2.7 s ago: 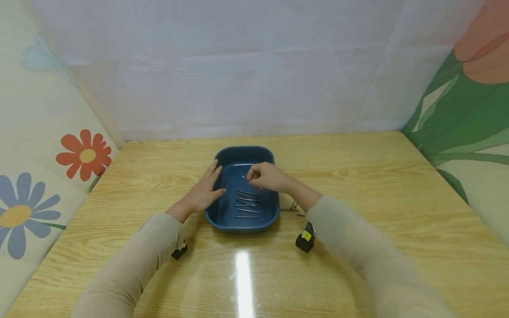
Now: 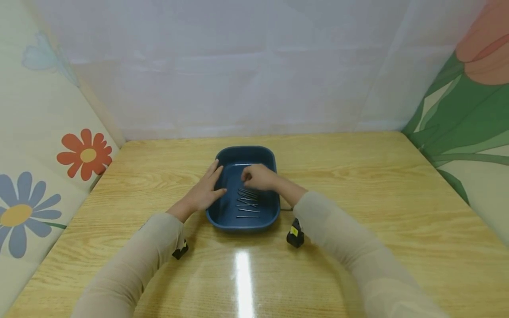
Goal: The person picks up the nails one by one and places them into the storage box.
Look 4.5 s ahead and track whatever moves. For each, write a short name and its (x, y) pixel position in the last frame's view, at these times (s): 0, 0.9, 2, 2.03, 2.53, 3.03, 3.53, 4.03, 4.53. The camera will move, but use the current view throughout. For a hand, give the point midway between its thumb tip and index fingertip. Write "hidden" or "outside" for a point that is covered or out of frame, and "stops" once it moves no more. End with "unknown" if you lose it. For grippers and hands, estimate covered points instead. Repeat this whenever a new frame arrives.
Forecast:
right hand: (247, 184) (254, 186) (276, 187) (276, 187) (288, 192) (299, 201) (305, 207) (312, 210) (320, 213)

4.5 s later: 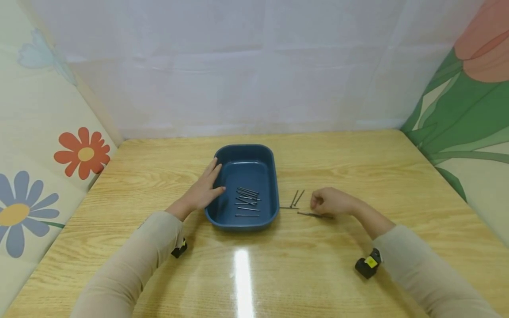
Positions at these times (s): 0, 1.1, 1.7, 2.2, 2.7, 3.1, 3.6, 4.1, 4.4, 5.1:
dark metal nail: (322, 216) (318, 210) (308, 203) (304, 200) (296, 196) (289, 193) (279, 189) (267, 189) (258, 187) (246, 188)
right hand: (319, 211) (322, 212) (314, 206) (308, 202) (299, 197) (293, 195) (280, 190) (266, 186) (257, 184) (245, 185)

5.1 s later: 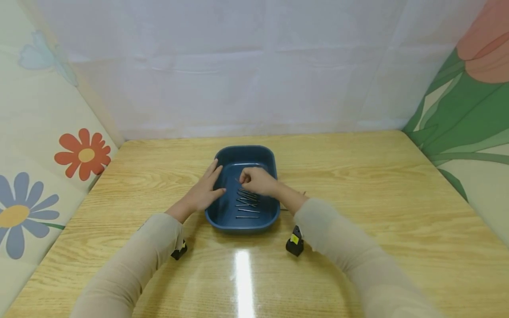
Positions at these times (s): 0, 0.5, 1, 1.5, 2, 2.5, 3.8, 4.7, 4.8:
right hand: (246, 186) (246, 191) (248, 195) (248, 195) (244, 189) (246, 187) (273, 190) (296, 204) (297, 206)

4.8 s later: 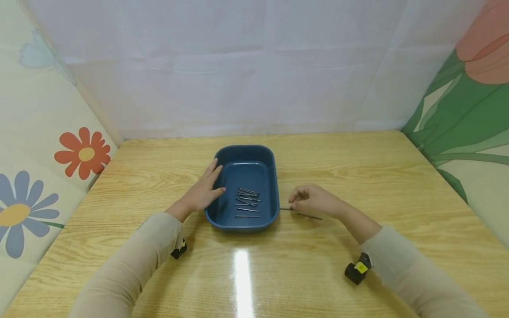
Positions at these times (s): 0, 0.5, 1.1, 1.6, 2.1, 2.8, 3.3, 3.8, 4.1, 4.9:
dark metal nail: (309, 216) (309, 216) (309, 216) (307, 217) (306, 217) (306, 214) (302, 207) (293, 199) (288, 196) (274, 193)
right hand: (296, 205) (301, 210) (307, 214) (309, 218) (310, 219) (309, 217) (303, 210) (295, 200) (289, 198) (272, 189)

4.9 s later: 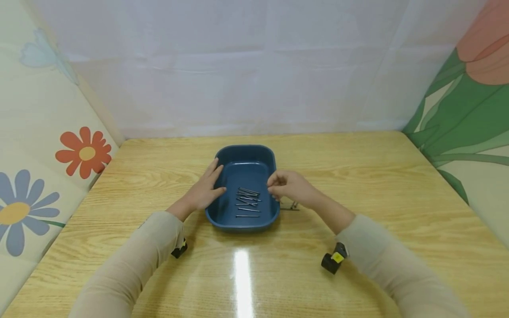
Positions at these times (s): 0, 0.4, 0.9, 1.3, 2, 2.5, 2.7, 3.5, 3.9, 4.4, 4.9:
dark metal nail: (274, 193) (265, 190) (256, 188) (251, 187) (248, 187) (247, 187) (248, 187) stops
right hand: (272, 189) (263, 186) (253, 184) (248, 184) (244, 183) (245, 185) (245, 186) (249, 189) (249, 189) (246, 184) (250, 185)

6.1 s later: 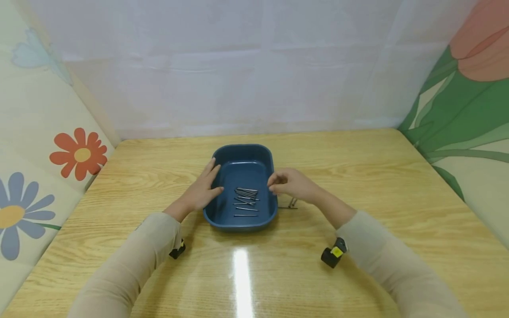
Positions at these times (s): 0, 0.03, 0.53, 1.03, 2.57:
right hand: (273, 188) (274, 188) (285, 191) (292, 193) (304, 200)

